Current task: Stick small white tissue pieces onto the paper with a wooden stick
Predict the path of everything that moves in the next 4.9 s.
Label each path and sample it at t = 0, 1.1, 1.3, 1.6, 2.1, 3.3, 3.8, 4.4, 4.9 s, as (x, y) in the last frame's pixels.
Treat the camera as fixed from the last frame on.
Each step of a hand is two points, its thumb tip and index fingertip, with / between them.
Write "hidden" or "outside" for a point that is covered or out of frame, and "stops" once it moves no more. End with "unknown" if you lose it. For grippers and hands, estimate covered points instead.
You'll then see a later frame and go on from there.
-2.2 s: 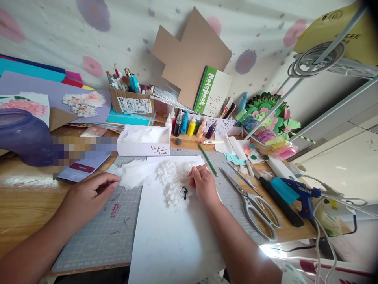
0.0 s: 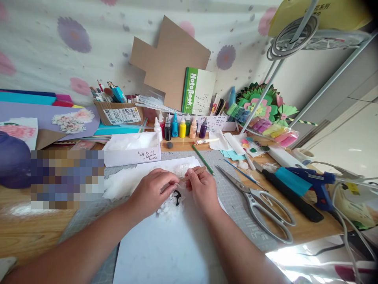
wooden stick: (190, 178) (187, 178) (187, 179) (194, 179) (187, 182) (179, 204) (181, 201) (182, 191) (182, 192)
small white tissue piece: (180, 182) (176, 183) (176, 189) (172, 195) (169, 192) hidden hidden hidden hidden
small white tissue piece: hidden hidden hidden hidden hidden (124, 183) (120, 175) (169, 183) (173, 189)
left hand: (174, 183)/(176, 186) (168, 180)/(172, 184) (170, 188)/(173, 191) (169, 197)/(169, 198) (164, 192)/(168, 189) (119, 195)/(121, 191) (120, 178)/(120, 183) (169, 178)/(166, 178) (172, 184)/(175, 185)
right hand: (190, 168)/(187, 178) (187, 170)/(185, 181) (186, 170)/(184, 180) (196, 167)/(193, 177) (185, 173)/(183, 184) (174, 201)/(172, 212) (176, 196)/(175, 207) (177, 187)/(176, 202) (177, 187)/(176, 201)

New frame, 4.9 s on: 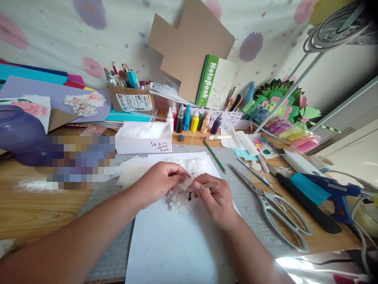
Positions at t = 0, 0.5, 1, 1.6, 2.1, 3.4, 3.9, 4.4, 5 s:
wooden stick: (200, 187) (213, 180) (206, 182) (206, 181) (200, 183) (206, 178) (202, 178) (206, 176) (206, 177)
small white tissue piece: hidden hidden hidden hidden hidden hidden (142, 167) (143, 158) (190, 177)
left hand: (187, 177)/(189, 178) (186, 180)/(182, 183) (191, 179)/(185, 188) (190, 181)/(190, 187) (185, 182)/(184, 186) (138, 161)/(138, 162) (141, 171)/(142, 167) (144, 156)/(139, 158) (190, 177)/(182, 184)
right hand: (194, 182)/(192, 196) (215, 172)/(207, 183) (202, 175)/(198, 187) (200, 176)/(197, 189) (195, 176)/(194, 188) (204, 169)/(201, 185) (198, 171)/(195, 187) (205, 168)/(201, 183) (200, 171)/(199, 187)

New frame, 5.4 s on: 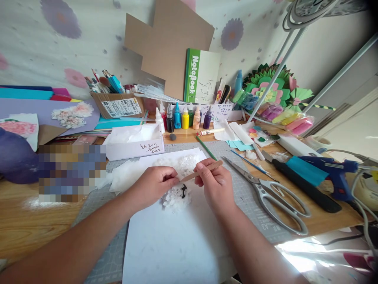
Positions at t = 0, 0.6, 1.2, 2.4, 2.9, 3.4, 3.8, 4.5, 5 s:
wooden stick: (200, 172) (189, 177) (195, 175) (193, 179) (193, 178) (204, 171) (202, 170) (201, 171) (192, 173)
small white tissue piece: hidden hidden hidden (136, 170) (177, 179) (179, 179) (174, 177) (177, 179) (177, 180)
left hand: (180, 179)/(173, 187) (178, 181)/(176, 186) (172, 188)/(176, 192) (132, 167)/(135, 172) (176, 174)/(173, 179) (180, 179)/(176, 184) (176, 170)/(172, 176) (178, 177)/(172, 183) (178, 178)/(172, 183)
right hand: (199, 163)/(195, 176) (180, 175)/(180, 187) (192, 165)/(191, 180) (186, 173)/(188, 188) (186, 172)/(187, 186) (201, 162)/(198, 175) (198, 163)/(194, 175) (197, 163)/(195, 175) (186, 169)/(187, 183)

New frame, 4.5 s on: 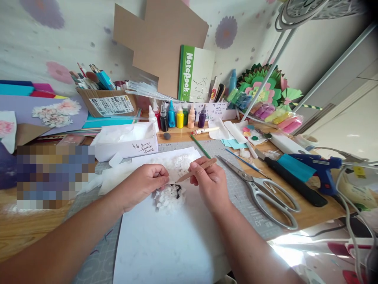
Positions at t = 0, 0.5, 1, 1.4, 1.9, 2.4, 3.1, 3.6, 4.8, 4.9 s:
wooden stick: (196, 171) (186, 173) (198, 168) (193, 167) (190, 174) (192, 169) (186, 174) (205, 164) (212, 185) (215, 187)
small white tissue piece: (171, 180) (171, 181) (159, 186) (149, 181) (171, 180) (179, 175) (177, 180) hidden hidden hidden
left hand: (172, 178)/(166, 184) (172, 178)/(167, 183) (162, 181)/(160, 183) (151, 175)/(145, 182) (175, 172)/(167, 178) (178, 176)/(173, 183) (175, 175)/(173, 182) (147, 191)/(152, 187) (121, 279)/(137, 248) outside/(133, 256)
right hand: (191, 163)/(189, 176) (180, 169)/(181, 183) (201, 157)/(196, 168) (198, 158)/(192, 169) (189, 164)/(186, 176) (194, 159)/(191, 171) (184, 168)/(185, 181) (203, 156)/(200, 165) (211, 179)/(210, 181) (214, 182)/(213, 185)

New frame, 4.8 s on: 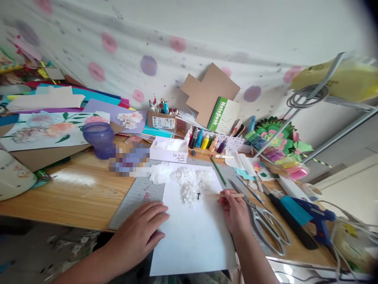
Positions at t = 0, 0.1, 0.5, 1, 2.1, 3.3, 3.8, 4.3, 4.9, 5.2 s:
wooden stick: (224, 196) (226, 198) (228, 203) (228, 204) (227, 203) (228, 205) (228, 204) (229, 203) (230, 203) (236, 219)
left hand: (159, 233)/(170, 219) (155, 244)/(168, 222) (130, 182)/(135, 180) (113, 180)/(116, 173) (133, 169)/(132, 158) (131, 168)/(132, 160) (129, 168)/(131, 161) (122, 163)/(126, 158) (137, 225)/(146, 215) (168, 253)/(186, 245)
right hand: (225, 190)/(223, 193) (227, 193)/(225, 197) (226, 198)/(224, 202) (224, 199)/(223, 207) (224, 197)/(223, 203) (226, 200)/(225, 203) (226, 198)/(224, 203) (226, 198)/(224, 203) (228, 197)/(224, 203) (240, 214)/(232, 216)

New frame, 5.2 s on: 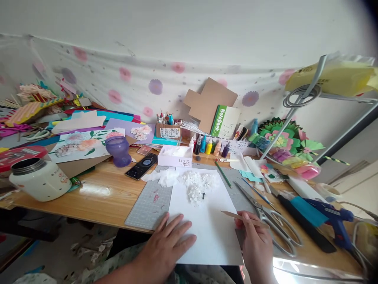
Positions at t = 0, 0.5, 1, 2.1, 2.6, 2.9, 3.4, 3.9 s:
wooden stick: (241, 218) (242, 235) hidden (223, 224) (216, 218) (212, 221) (219, 222) (222, 217)
white paper sheet with tissue flowers: (201, 211) (202, 227) (187, 218) (192, 213) stops
small white tissue piece: hidden hidden hidden (179, 184) (196, 200) (194, 199) (195, 200) (198, 202)
left hand: (177, 248)/(193, 241) (163, 228)/(180, 227) (148, 194)/(161, 193) (179, 186)/(176, 189) (192, 197)/(188, 197) (191, 193)/(187, 194) (192, 200)/(187, 203) (195, 200)/(191, 204)
right hand: (243, 212)/(237, 215) (244, 230)/(235, 230) unknown

